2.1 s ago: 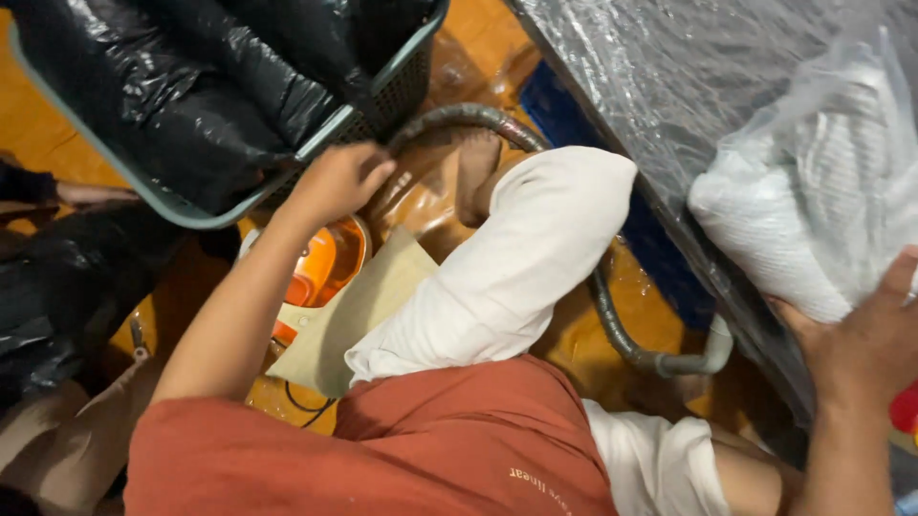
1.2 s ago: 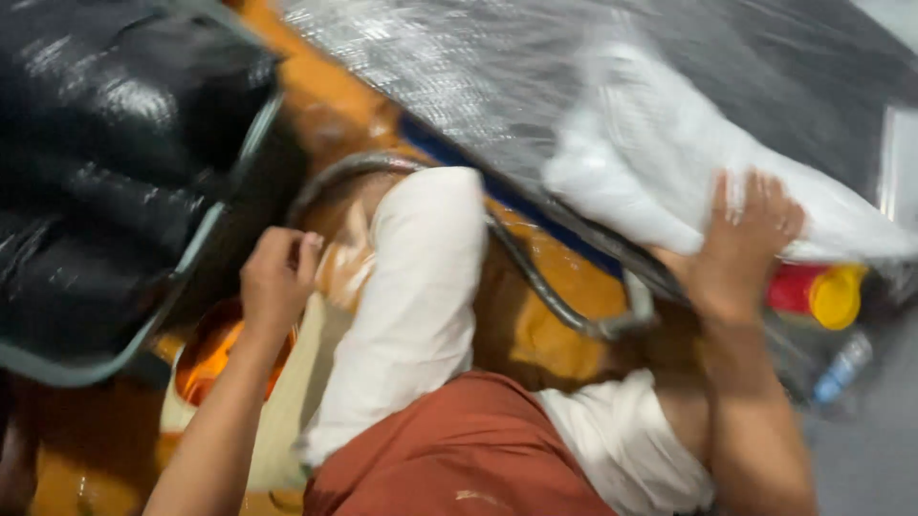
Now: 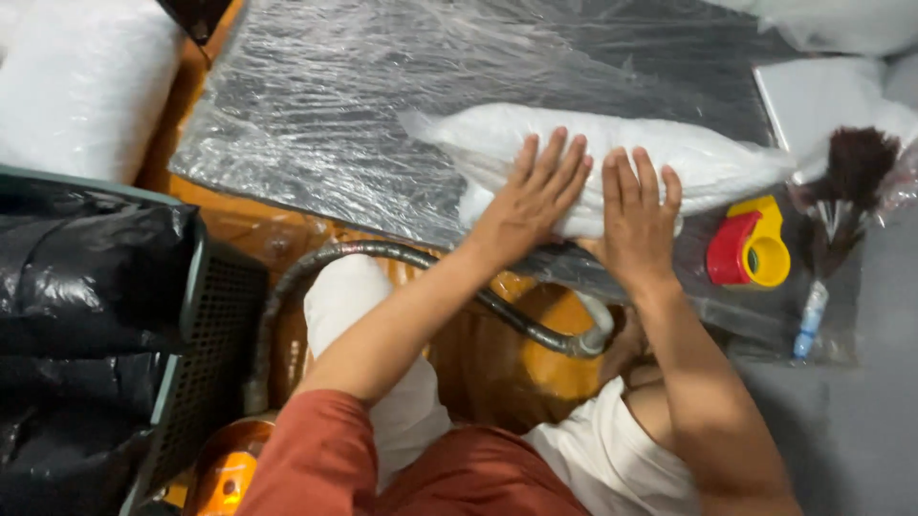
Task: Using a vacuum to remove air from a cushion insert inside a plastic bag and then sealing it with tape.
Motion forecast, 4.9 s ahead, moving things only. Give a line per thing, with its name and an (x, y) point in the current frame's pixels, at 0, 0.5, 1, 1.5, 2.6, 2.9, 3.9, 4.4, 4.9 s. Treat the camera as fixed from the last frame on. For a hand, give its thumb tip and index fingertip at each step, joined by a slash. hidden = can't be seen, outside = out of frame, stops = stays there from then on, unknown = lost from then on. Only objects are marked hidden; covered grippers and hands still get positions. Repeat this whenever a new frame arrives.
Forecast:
white cushion insert in clear plastic bag: (588, 165) (578, 170) (583, 166) (583, 169) (581, 179) (572, 179) (557, 177) (565, 181) (574, 176)
red and yellow tape dispenser: (747, 248) (747, 248) (747, 248) (731, 240) outside (796, 121) (651, 147) (633, 155) (628, 201)
left hand: (549, 237)/(588, 158) (556, 234)/(597, 168) (562, 202)/(608, 182) (558, 202)/(604, 185) (549, 207)/(601, 188) (549, 205)/(599, 189) (554, 206)/(590, 178) (551, 205)/(575, 168) (552, 212)/(571, 160)
right hand: (585, 233)/(606, 161) (586, 243)/(601, 168) (582, 237)/(610, 168) (735, 234)/(736, 218) outside (896, 92)/(841, 90) (670, 104)/(641, 130) (651, 117)/(624, 132) (639, 184)/(619, 197)

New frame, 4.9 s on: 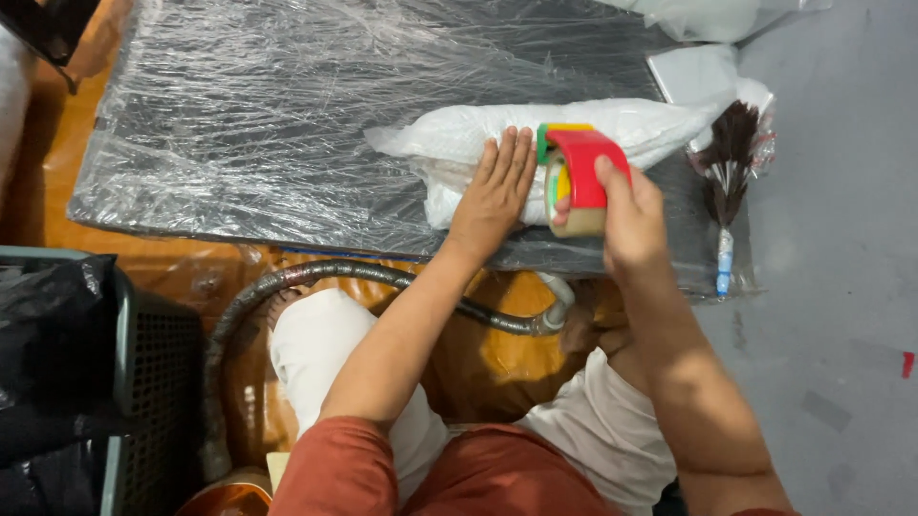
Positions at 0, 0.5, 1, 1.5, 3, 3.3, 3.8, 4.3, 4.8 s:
red and yellow tape dispenser: (579, 178) (568, 282) (557, 286) (558, 287) (542, 296) (540, 294) (529, 296) stops
left hand: (520, 195)/(535, 143) (510, 230)/(531, 146) (518, 217)/(535, 144) (532, 190)/(569, 165) (544, 240)/(559, 181) stops
right hand: (607, 157)/(588, 171) (584, 301)/(569, 288) (573, 298)/(560, 299) (557, 300)/(549, 295) (556, 299)/(544, 299) (554, 298)/(541, 298) (517, 313)/(525, 312) (530, 305)/(526, 314) (522, 300)/(524, 310)

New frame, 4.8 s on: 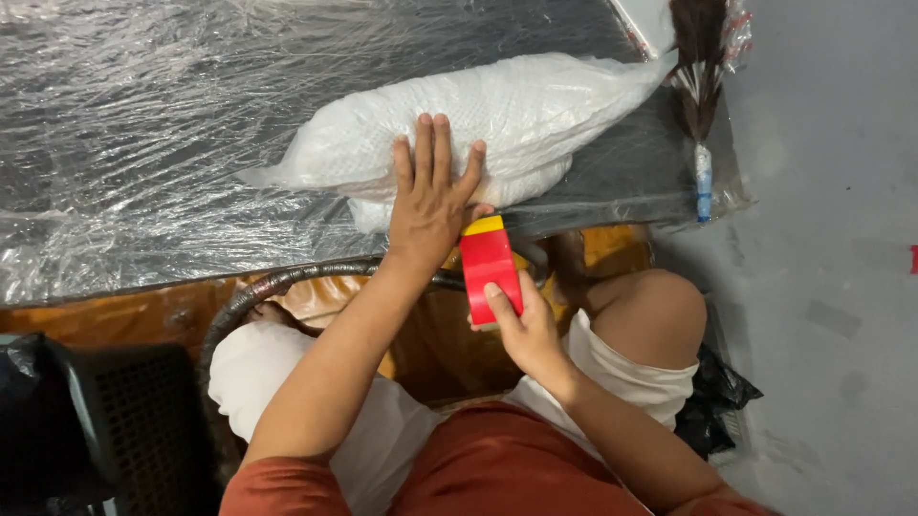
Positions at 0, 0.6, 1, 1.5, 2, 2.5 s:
red and yellow tape dispenser: (489, 272) (483, 295) (527, 283) (664, 88) (648, 91) (648, 91)
left hand: (487, 206)/(482, 139) (475, 188)/(478, 157) (483, 193)/(479, 143) (484, 201)/(486, 146) (477, 183)/(485, 149) (484, 193)/(490, 155)
right hand: (471, 285)/(480, 291) (483, 263)/(488, 270) (540, 270)/(537, 271) (640, 115)/(660, 113) (747, 19)/(760, 1) (454, 102)/(456, 75)

